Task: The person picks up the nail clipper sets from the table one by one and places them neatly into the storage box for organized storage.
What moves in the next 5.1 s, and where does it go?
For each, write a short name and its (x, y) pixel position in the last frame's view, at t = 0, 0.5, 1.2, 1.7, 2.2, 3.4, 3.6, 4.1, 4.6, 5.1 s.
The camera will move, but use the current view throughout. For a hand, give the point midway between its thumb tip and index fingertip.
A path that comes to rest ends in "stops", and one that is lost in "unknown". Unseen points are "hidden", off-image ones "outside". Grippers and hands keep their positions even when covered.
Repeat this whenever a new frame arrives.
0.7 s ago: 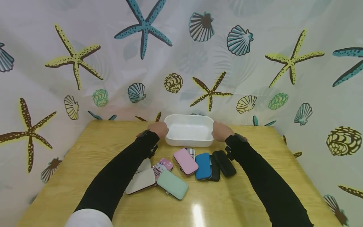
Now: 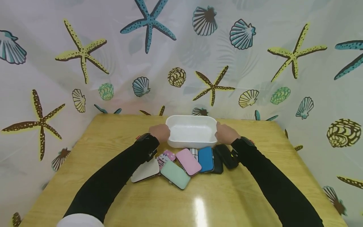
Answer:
black nail clipper case: (226, 156) (226, 156) (226, 156) (226, 158) (221, 128) (204, 135) stops
right hand: (217, 128) (217, 129) (222, 144) (223, 155) (215, 127) (202, 135) (200, 132) (205, 152) (202, 163) (201, 163)

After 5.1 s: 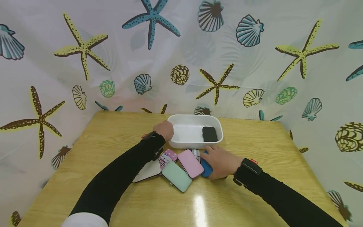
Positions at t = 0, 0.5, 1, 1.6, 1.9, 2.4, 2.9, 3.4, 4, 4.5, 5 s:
blue nail clipper case: (206, 166) (214, 156) (197, 126) (193, 134) stops
black nail clipper case: (220, 165) (220, 165) (220, 165) (220, 165) (220, 165) (220, 165) (220, 165) (218, 168) (203, 136) (181, 128) (179, 134)
right hand: (203, 164) (207, 152) (193, 126) (190, 137) (191, 137) (193, 134) (213, 155) (211, 166) (198, 136) (179, 127) (179, 136)

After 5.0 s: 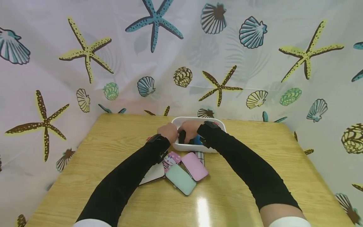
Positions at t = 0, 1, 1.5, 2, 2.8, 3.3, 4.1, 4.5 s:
plain pink nail clipper case: (195, 166) (195, 166) (194, 168) (199, 148) (211, 134) (214, 137) (215, 135) (218, 136)
right hand: (182, 138) (192, 156) (192, 167) (197, 150) (206, 135) (209, 137) (206, 133) (197, 151)

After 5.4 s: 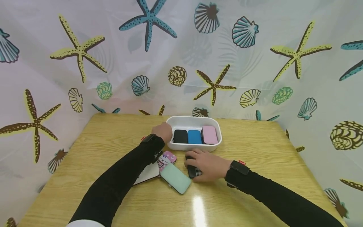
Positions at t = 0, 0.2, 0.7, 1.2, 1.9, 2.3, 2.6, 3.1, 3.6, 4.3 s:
black and white plaid case: (193, 167) (196, 168) (197, 168) (198, 150) (193, 129) (193, 132) (194, 133) (195, 134) (196, 136) (199, 133)
right hand: (190, 169) (192, 171) (193, 169) (193, 152) (189, 130) (190, 134) (191, 135) (192, 137) (192, 138) (182, 146)

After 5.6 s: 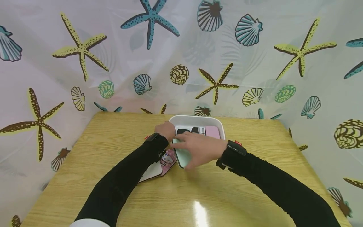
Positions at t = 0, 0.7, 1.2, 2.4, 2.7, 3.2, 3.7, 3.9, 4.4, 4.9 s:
mint green nail clipper case: (182, 153) (182, 131) (180, 135) (183, 135) stops
left hand: (173, 132) (173, 131) (173, 131) (174, 131) (173, 130) (173, 131) (172, 131) (172, 148) (158, 166) (165, 157)
right hand: (178, 156) (178, 130) (178, 136) (180, 132) (201, 117) (218, 123) stops

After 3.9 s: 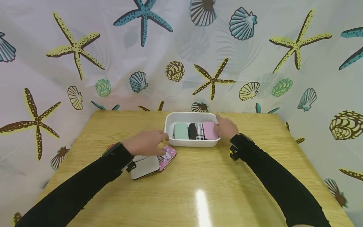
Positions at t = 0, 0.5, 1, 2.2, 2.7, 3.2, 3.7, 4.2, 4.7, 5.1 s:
cream white nail clipper case: (145, 167) (149, 166) (150, 171) (165, 161) (166, 161) (185, 139) (204, 125) (214, 128) stops
left hand: (168, 145) (155, 163) (161, 154) (173, 161) (171, 160) (190, 139) (208, 125) (213, 133) (216, 131) (218, 129)
right hand: (215, 119) (215, 119) (216, 119) (216, 120) (215, 124) stops

